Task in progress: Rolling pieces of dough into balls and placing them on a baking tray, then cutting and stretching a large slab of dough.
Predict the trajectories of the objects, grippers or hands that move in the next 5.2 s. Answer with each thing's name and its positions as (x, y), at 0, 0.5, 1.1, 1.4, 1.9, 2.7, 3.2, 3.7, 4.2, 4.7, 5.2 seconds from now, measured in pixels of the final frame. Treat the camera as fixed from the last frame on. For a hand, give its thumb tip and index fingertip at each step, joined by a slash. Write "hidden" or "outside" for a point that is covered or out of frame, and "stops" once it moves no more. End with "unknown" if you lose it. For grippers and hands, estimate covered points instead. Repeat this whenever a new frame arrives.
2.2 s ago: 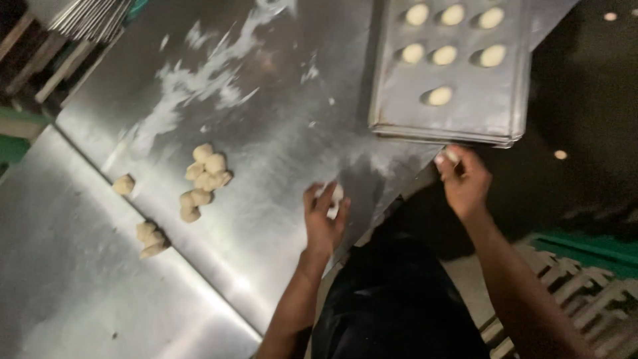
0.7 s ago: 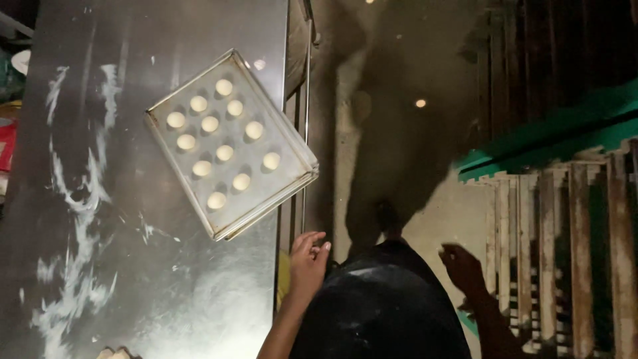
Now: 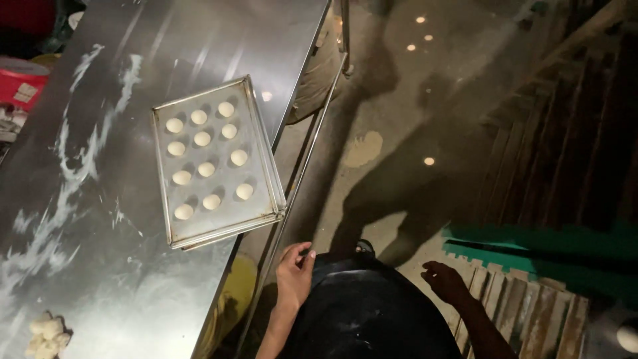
left hand: (312, 252)/(308, 245) (313, 247)/(308, 239) (321, 250)/(317, 241) (323, 253)/(318, 245) (319, 265)/(314, 257) (243, 192)/(233, 185) (216, 202)/(204, 200) (185, 210)/(169, 214) (188, 213)/(166, 203) (171, 204)/(155, 194) (151, 148)/(119, 134)
right hand: (423, 273)/(423, 266) (421, 273)/(417, 267) (429, 286)/(426, 278) (430, 286)/(427, 278) (429, 292)/(424, 284) (427, 318)/(428, 319) (403, 291)/(399, 285) (424, 312)/(416, 312) (414, 295)/(410, 291) (353, 237)/(357, 231) (246, 156)/(253, 135)

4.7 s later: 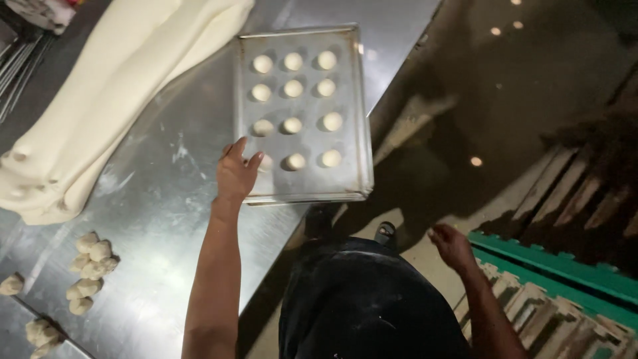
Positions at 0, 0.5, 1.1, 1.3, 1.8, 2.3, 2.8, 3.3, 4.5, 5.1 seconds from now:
left hand: (262, 155)/(246, 140) (257, 87)/(222, 60) (289, 64)/(267, 39) (285, 68)/(266, 47) (295, 134)/(270, 106) (301, 125)/(271, 100) (328, 149)/(298, 112) (297, 139)/(280, 115) (278, 126)/(267, 136) outside
right hand: (431, 232)/(432, 226) (360, 123)/(374, 101) (305, 72)/(324, 43) (307, 76)/(328, 45) (304, 133)/(324, 102) (302, 109)/(324, 78) (266, 76)/(279, 43) (322, 91)/(332, 72) (466, 138)/(462, 138) outside

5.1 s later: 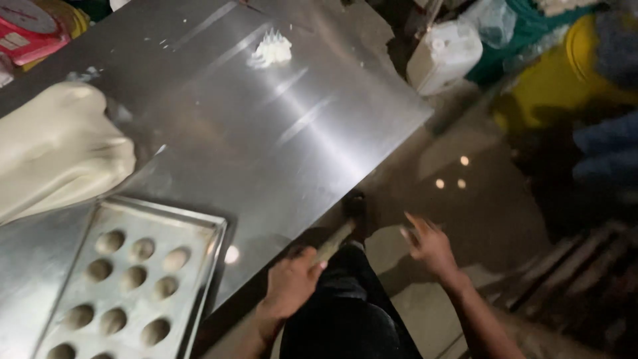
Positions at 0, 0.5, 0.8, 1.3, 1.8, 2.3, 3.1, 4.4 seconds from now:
left hand: (322, 260)/(312, 251) (369, 131)/(360, 129) (385, 90)/(375, 88) outside outside outside outside outside
right hand: (405, 232)/(409, 215) (418, 127)/(410, 120) (459, 101)/(451, 102) (492, 50)/(485, 53) outside outside outside outside

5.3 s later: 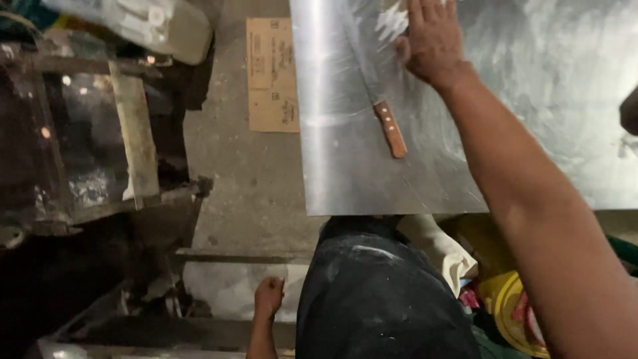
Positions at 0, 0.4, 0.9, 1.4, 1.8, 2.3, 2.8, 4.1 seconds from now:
long knife with wooden handle: (373, 90) (373, 90) (367, 87) (362, 88) (456, 135) (496, 141) (545, 145) (541, 150)
left hand: (281, 278)/(282, 285) (277, 215)/(274, 215) (394, 133)/(374, 119) (399, 134)/(382, 135) (487, 187)/(466, 181) (534, 186)/(512, 182) (597, 190)/(561, 194) outside
right hand: (398, 42)/outside (397, 45)/outside (474, 147)/(479, 152) (632, 212)/(629, 210) outside outside outside outside

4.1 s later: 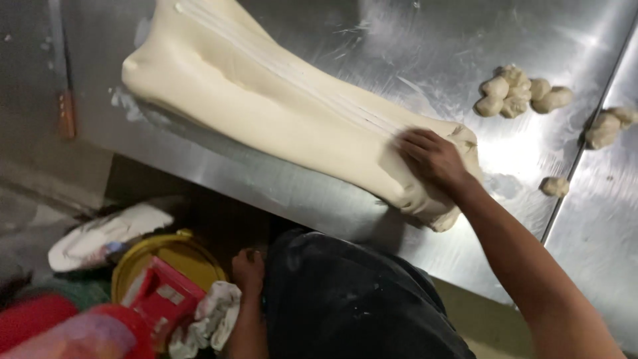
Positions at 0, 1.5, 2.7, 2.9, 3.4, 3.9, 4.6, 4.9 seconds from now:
left hand: (256, 251)/(248, 250) (259, 278)/(258, 283) (189, 182)/(186, 186) (148, 148)/(158, 155) (124, 135)/(137, 149) (123, 134)/(132, 150) (115, 130)/(128, 147) (117, 133)/(127, 150)
right hand: (401, 152)/(398, 144) (309, 163)/(303, 152) (299, 138)/(303, 107) (173, 110)/(148, 54) outside (68, 10)/outside (164, 104)/(156, 60) (160, 1)/outside

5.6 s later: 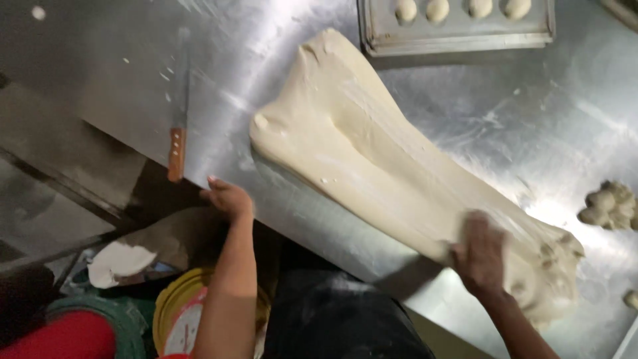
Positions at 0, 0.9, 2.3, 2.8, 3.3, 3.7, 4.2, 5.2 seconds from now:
right hand: (437, 243)/(448, 217) (297, 143)/(314, 106) (506, 223)/(544, 232) (584, 284)/(589, 269) (505, 208)/(545, 211) (538, 260)/(576, 247) (520, 266)/(558, 279) (307, 139)/(318, 96)

